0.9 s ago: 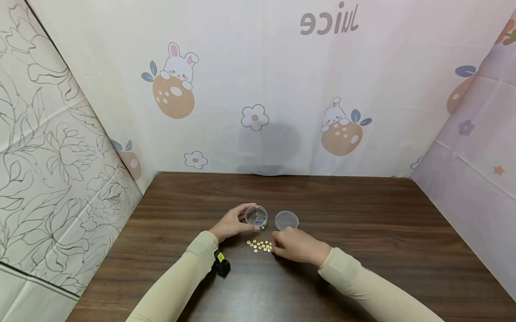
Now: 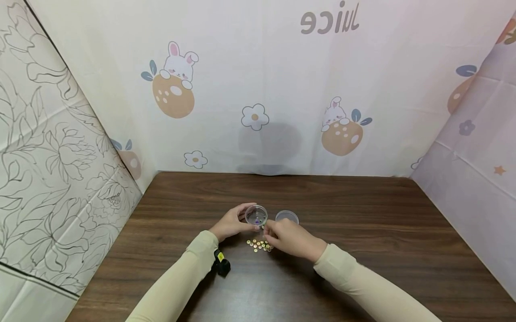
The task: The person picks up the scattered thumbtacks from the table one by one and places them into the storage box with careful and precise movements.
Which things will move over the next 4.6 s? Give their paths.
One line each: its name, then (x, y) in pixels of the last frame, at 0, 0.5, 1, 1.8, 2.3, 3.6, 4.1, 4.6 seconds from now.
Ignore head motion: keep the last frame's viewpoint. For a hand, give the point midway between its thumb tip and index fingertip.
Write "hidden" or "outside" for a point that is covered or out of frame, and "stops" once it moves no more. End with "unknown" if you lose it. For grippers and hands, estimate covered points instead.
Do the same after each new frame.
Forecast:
small round thumbtack: (264, 236) (262, 228) (258, 221) (258, 219) (258, 219) hidden hidden hidden
right hand: (273, 238) (269, 230) (266, 222) (266, 220) (266, 220) (276, 236) (278, 241) (279, 242)

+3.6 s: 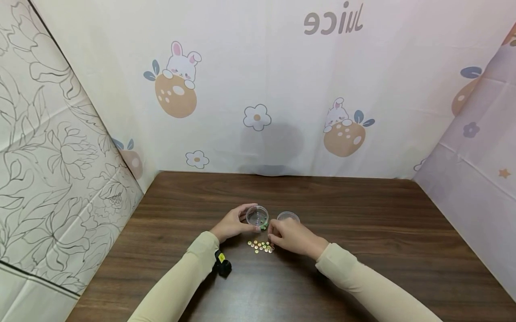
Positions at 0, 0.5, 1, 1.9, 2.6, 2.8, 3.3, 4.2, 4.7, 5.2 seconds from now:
small round thumbtack: (271, 244) (271, 244) (271, 242) (270, 242) (271, 241) (271, 239) (268, 230) (263, 221) stops
right hand: (277, 237) (280, 243) (280, 243) (280, 242) (280, 241) (280, 239) (276, 232) (270, 222) stops

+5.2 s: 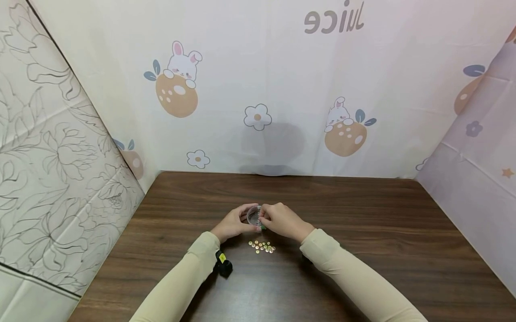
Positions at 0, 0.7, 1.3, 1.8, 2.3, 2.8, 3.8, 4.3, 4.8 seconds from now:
small round thumbtack: (273, 248) (273, 248) (273, 248) (273, 248) (273, 247) (273, 247) (273, 244) (271, 233) (267, 227)
right hand: (267, 221) (273, 227) (281, 243) (281, 247) (281, 248) (282, 248) (281, 243) (279, 234) (275, 228)

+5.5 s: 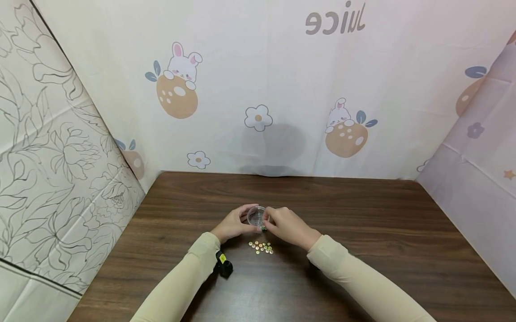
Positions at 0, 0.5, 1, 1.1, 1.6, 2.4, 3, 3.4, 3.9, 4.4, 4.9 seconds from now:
right hand: (272, 223) (269, 221) (269, 221) (269, 221) (268, 222) (270, 228) (276, 240) (279, 247) (279, 254) stops

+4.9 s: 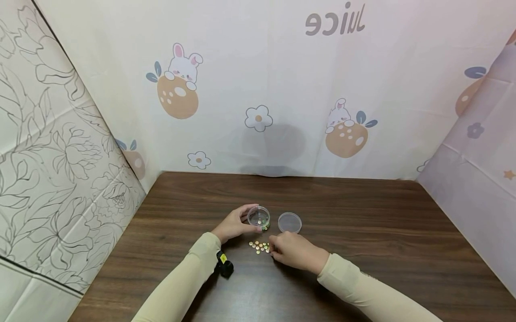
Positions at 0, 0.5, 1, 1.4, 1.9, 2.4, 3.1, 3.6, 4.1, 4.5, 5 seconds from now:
small round thumbtack: (272, 253) (271, 253) (271, 252) (271, 249) (271, 236) (268, 226) (264, 220) (261, 219) (262, 220) hidden hidden
right hand: (281, 254) (281, 253) (281, 253) (280, 250) (280, 238) (276, 228) (272, 220) (270, 221) (270, 222) (270, 222) (273, 227)

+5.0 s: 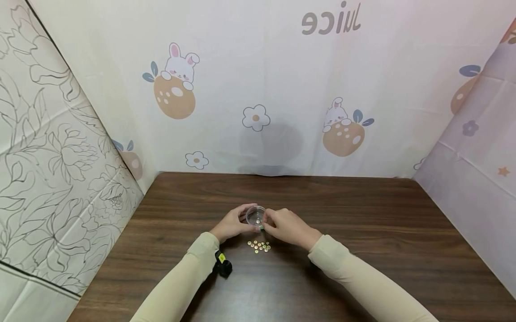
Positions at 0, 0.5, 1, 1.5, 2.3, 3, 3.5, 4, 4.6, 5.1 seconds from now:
small round thumbtack: (267, 242) (267, 242) (267, 242) (266, 241) (266, 235) (265, 228) (261, 220) (261, 219) (260, 220) hidden
right hand: (271, 226) (273, 233) (274, 243) (276, 242) (274, 236) (273, 229) (269, 222) (268, 222) (268, 221) (271, 226)

